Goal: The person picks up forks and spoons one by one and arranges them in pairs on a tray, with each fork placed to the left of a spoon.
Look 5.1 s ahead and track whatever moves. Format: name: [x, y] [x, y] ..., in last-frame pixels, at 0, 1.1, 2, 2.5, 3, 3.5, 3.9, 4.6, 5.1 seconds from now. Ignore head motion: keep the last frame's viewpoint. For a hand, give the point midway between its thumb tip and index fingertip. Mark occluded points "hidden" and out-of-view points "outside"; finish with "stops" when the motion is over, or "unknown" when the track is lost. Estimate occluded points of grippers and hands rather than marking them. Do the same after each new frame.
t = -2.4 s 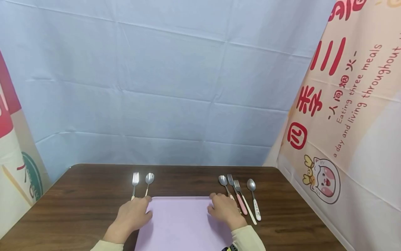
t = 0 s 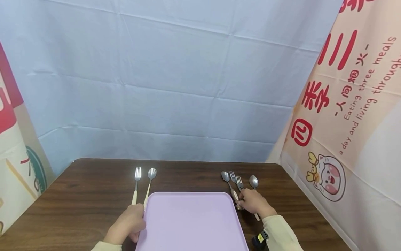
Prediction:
pink-handled fork: [239, 189] [239, 189] [240, 191] [242, 187] [240, 189] [226, 194] [213, 201] [193, 208] [181, 213]
right hand: [244, 201] [252, 204] [249, 203] [250, 200] [248, 202] [235, 209] [225, 217] [205, 224] [193, 230]

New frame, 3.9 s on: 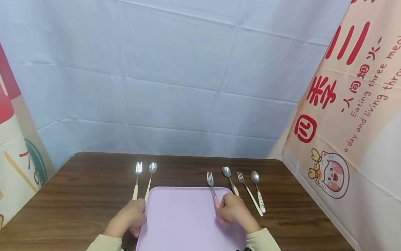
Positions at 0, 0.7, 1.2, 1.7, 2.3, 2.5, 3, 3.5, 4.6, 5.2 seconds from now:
pink-handled fork: [215, 197] [195, 205] [182, 210] [168, 215] [164, 218] [161, 218] [157, 219] stops
right hand: [226, 213] [206, 220] [194, 226] [179, 234] [169, 239] [167, 241] [161, 243] [159, 241] [166, 232] [170, 224]

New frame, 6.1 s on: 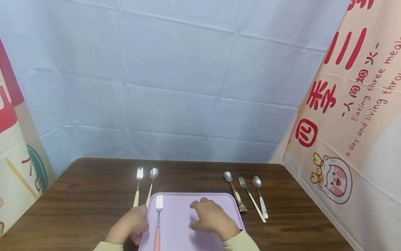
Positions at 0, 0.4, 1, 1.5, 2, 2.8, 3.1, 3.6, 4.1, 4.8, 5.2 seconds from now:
right hand: [196, 216] [212, 209] [235, 205] [241, 204] [243, 202] [246, 203] [246, 202] [247, 205] stops

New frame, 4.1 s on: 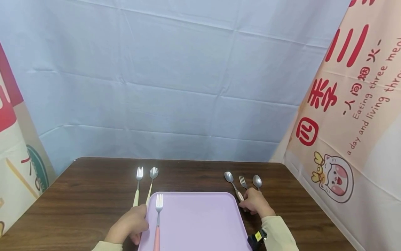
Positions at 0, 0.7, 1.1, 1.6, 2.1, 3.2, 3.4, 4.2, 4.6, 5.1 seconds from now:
spoon with brown bear handle: [237, 192] [238, 193] [239, 193] [238, 190] [234, 190] [211, 202] [205, 205] [189, 214] [181, 219] [176, 222]
right hand: [248, 204] [250, 206] [250, 206] [247, 203] [244, 203] [221, 218] [216, 221] [200, 232] [192, 238] [187, 242]

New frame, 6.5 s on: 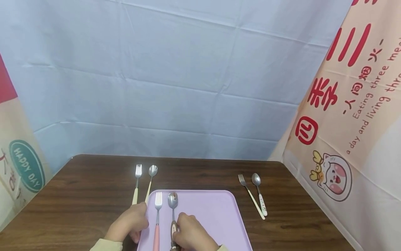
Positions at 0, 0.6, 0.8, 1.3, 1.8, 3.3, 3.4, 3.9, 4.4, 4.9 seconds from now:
right hand: [182, 233] [180, 232] [180, 231] [180, 231] [180, 238] [209, 221] [213, 220] [229, 213] [244, 208] [252, 204]

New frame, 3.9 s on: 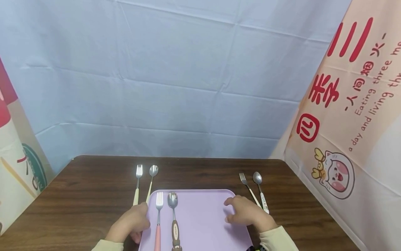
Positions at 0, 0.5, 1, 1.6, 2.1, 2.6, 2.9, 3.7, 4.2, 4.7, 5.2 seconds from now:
right hand: [230, 213] [245, 207] [253, 203] [258, 205] [261, 207] [265, 209] [261, 205] [261, 202] [260, 202] [262, 201] [262, 200]

